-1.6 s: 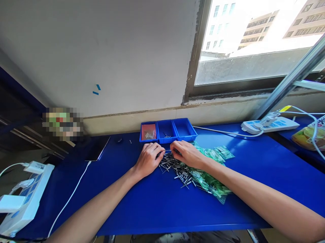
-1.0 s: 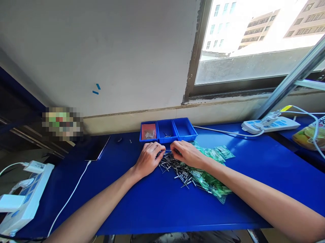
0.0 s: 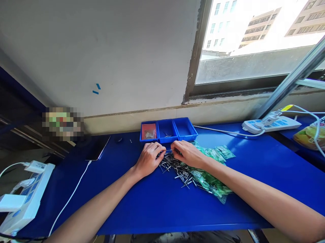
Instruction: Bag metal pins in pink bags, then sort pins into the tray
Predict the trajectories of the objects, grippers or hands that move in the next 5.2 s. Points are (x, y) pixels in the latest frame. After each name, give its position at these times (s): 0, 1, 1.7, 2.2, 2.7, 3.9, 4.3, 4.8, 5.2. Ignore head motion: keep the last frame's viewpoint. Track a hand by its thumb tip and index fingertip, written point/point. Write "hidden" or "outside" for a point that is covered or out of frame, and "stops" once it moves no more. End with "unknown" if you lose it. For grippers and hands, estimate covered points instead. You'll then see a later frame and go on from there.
metal pin: (169, 150) (169, 151) (169, 151) (169, 150) (169, 151) (169, 149) (168, 149) (169, 144) (171, 136)
left hand: (165, 151)/(166, 151) (165, 152)/(166, 152) (165, 153)/(166, 152) (166, 153)/(166, 153) (165, 152)/(166, 152) (164, 150)/(165, 151) (164, 150)/(165, 151) (164, 151)/(166, 144) (165, 152)/(167, 148)
right hand: (173, 152)/(173, 152) (173, 152)/(172, 154) (173, 153)/(173, 154) (173, 153)/(174, 155) (173, 151)/(171, 151) (173, 150)/(169, 148) (174, 150)/(169, 152) (174, 148)/(167, 144) (176, 144)/(170, 137)

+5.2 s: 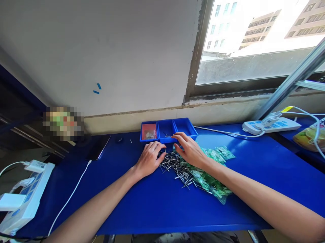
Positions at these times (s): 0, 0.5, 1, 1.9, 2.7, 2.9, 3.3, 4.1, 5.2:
metal pin: (171, 137) (164, 134) stops
right hand: (176, 145)/(171, 138) (173, 149)/(170, 149) (171, 152)/(171, 151) (171, 153)/(173, 154) (170, 155)/(171, 154) (171, 154)/(171, 153) (171, 154)/(171, 153) (171, 153)/(172, 154) (172, 152)/(169, 151)

